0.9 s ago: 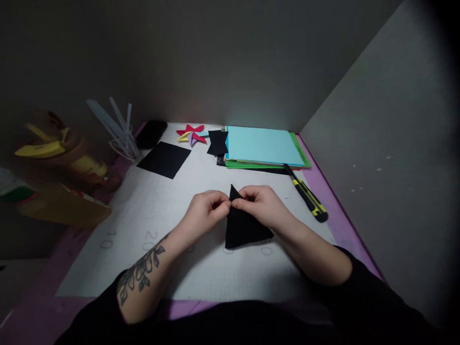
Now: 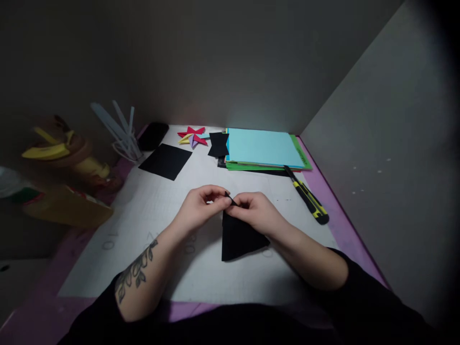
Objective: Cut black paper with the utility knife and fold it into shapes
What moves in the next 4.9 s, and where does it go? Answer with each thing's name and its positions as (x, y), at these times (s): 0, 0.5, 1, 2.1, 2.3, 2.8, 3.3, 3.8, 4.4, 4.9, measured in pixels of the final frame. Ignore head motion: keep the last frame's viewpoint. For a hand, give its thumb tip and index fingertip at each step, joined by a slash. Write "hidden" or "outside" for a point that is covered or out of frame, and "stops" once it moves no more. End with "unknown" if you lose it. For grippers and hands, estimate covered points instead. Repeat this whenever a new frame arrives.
folded black paper triangle: (240, 235) (235, 246) (241, 190) (240, 226) (236, 227) (237, 227) (234, 227) (227, 232) (228, 231) (236, 239)
left hand: (231, 200)/(228, 195) (227, 194)/(226, 206) (232, 202)/(232, 214) (233, 201)/(229, 209) (232, 202)/(226, 212) (233, 203)/(224, 215) (235, 212)/(226, 215) (237, 216)/(227, 222) (236, 215)/(225, 220) (229, 197)/(225, 207)
right hand: (225, 209)/(234, 215) (222, 217)/(235, 221) (244, 218)/(234, 226) (235, 196)/(245, 204) (232, 197)/(240, 204) (235, 198)/(250, 211) (232, 203)/(240, 211) (234, 195)/(243, 204) (235, 192)/(235, 205) (231, 208)/(242, 216)

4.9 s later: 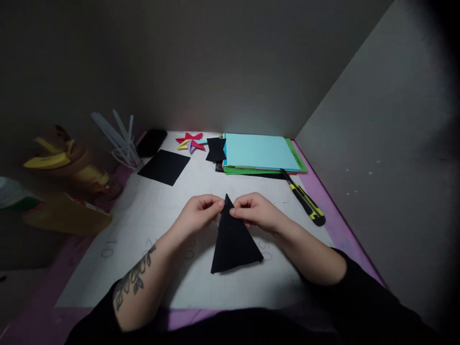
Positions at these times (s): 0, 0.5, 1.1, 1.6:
folded black paper triangle: (234, 243) (235, 248) (228, 239) (247, 205)
left hand: (226, 202)/(223, 212) (230, 212)/(225, 217) (231, 208)/(226, 208) (222, 206)/(220, 214)
right hand: (229, 212)/(240, 220) (230, 220)/(244, 226) (225, 213)/(237, 218) (255, 180)/(264, 187)

